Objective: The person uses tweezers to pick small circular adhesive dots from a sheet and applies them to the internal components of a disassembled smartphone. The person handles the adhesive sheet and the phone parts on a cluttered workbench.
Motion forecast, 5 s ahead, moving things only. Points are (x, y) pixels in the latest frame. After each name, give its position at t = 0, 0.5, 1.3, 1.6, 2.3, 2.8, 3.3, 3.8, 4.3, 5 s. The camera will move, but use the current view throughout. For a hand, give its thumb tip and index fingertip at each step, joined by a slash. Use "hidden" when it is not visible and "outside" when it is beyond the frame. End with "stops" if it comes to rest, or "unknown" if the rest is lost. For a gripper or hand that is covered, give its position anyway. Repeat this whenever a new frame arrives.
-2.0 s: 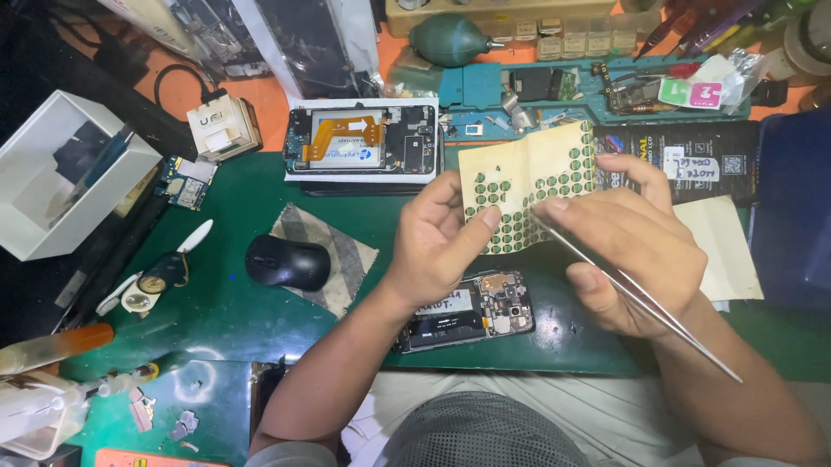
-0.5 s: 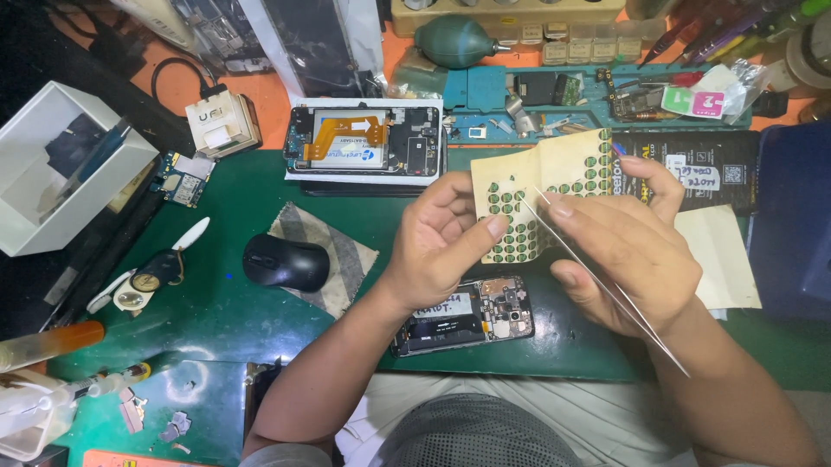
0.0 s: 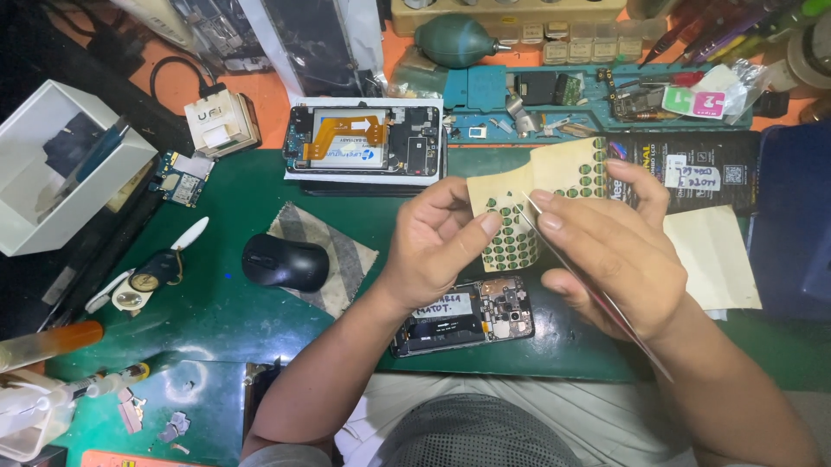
yellow sheet of green dot stickers: (535, 197) (534, 207) (528, 197) (528, 198) (528, 191) (523, 193) (515, 204) (518, 201) (532, 208) (538, 208)
metal tweezers: (600, 288) (605, 298) (608, 303) (600, 307) (584, 265) (601, 281) (606, 300) (602, 268) (607, 269) (618, 260)
left hand: (492, 222)/(496, 205) (507, 232)/(497, 197) (487, 217)/(479, 188) (492, 223)/(477, 185) (498, 226)/(474, 192) (507, 227)/(490, 191) (500, 229)/(482, 197) (496, 235)/(487, 195) (521, 243)/(511, 225) (514, 235)/(512, 212)
right hand: (551, 278)/(544, 221) (561, 294)/(548, 234) (569, 294)/(551, 237) (557, 296)/(542, 245) (555, 270)/(555, 215) (574, 284)/(558, 224) (573, 287)/(556, 240) (575, 288)/(564, 241) (534, 245)/(562, 219) (550, 232)/(580, 212)

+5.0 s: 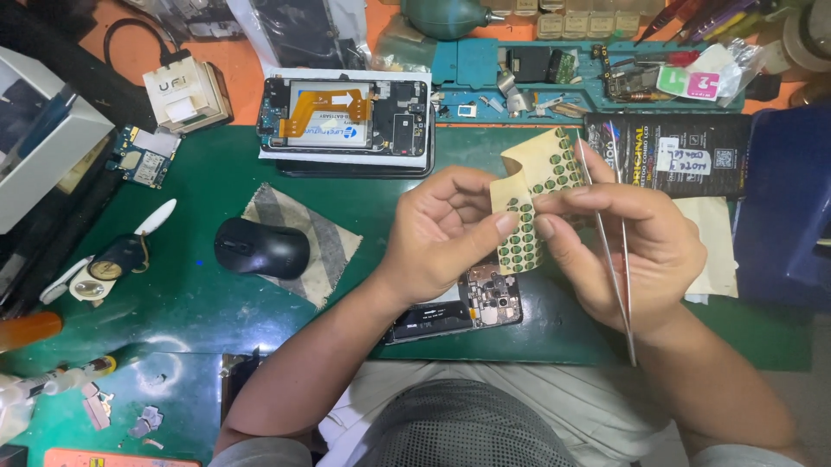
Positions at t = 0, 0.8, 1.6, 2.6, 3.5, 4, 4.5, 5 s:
yellow sheet of green dot stickers: (532, 191) (528, 187) (523, 195) (512, 191) (520, 190) (521, 191) (525, 187) (518, 188)
metal tweezers: (615, 246) (606, 249) (611, 247) (583, 297) (586, 298) (598, 300) (619, 299) (597, 307)
left hand: (506, 220)/(504, 195) (513, 221)/(496, 193) (526, 227)/(507, 211) (478, 211)/(456, 184) (480, 217)/(460, 190) (481, 217)/(460, 192) (479, 215)/(461, 192) (475, 214)/(456, 183)
right hand: (544, 216)/(577, 195) (537, 223)/(562, 201) (550, 216)/(563, 204) (542, 273)/(550, 249) (552, 274)/(549, 254) (561, 273)/(554, 256) (584, 273)/(575, 247) (559, 282)/(550, 265)

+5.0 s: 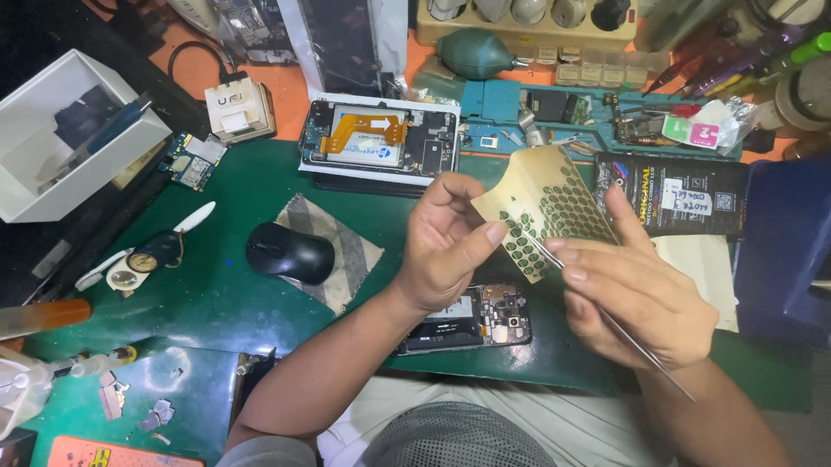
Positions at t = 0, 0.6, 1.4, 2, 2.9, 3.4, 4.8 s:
yellow sheet of green dot stickers: (539, 208) (531, 212) (523, 205) (523, 205) (530, 193) stops
metal tweezers: (608, 315) (584, 318) (584, 321) (596, 321) (620, 293) (626, 282) (599, 297)
left hand: (498, 228)/(483, 200) (503, 216)/(496, 192) (500, 213)/(476, 188) (498, 216)/(475, 190) (497, 221)/(483, 184) (502, 224)/(488, 187) (486, 208)/(473, 172)
right hand: (574, 293)/(567, 275) (542, 298)/(540, 282) (548, 298)/(542, 285) (550, 301)/(550, 283) (582, 272)/(575, 251) (591, 263)/(579, 248) (566, 284)/(569, 264)

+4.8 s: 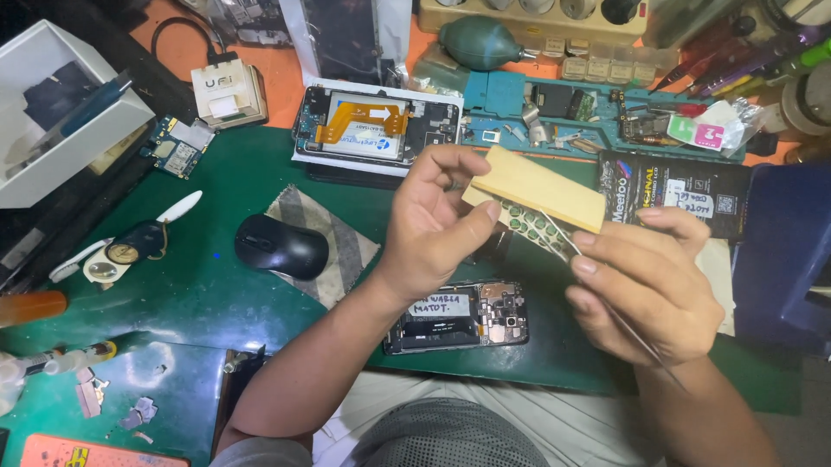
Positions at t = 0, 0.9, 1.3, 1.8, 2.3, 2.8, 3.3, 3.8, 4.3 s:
yellow sheet of green dot stickers: (535, 198) (508, 175) (507, 170) (508, 174) (507, 174) (506, 169) (590, 262) (569, 260) (569, 260)
metal tweezers: (610, 305) (644, 281) (635, 281) (632, 282) (631, 282) (648, 282) (770, 364) (617, 329) (612, 325)
small green adhesive dot: hidden hidden hidden hidden hidden (538, 214) (731, 328) (525, 313) (519, 310)
left hand: (493, 208)/(481, 169) (508, 207)/(486, 133) (512, 211)/(480, 134) (515, 211)/(480, 137) (511, 211)/(477, 135) (509, 208)/(476, 134) (566, 283)/(602, 228) (492, 344)/(499, 308) (492, 336)/(496, 311)
right hand: (575, 290)/(579, 270) (599, 261)/(597, 241) (591, 259)/(589, 245) (585, 256)/(582, 246) (589, 261)/(580, 248) (608, 260)/(600, 244) (790, 413)/(738, 366) (570, 319)/(568, 308) (558, 316)/(556, 308)

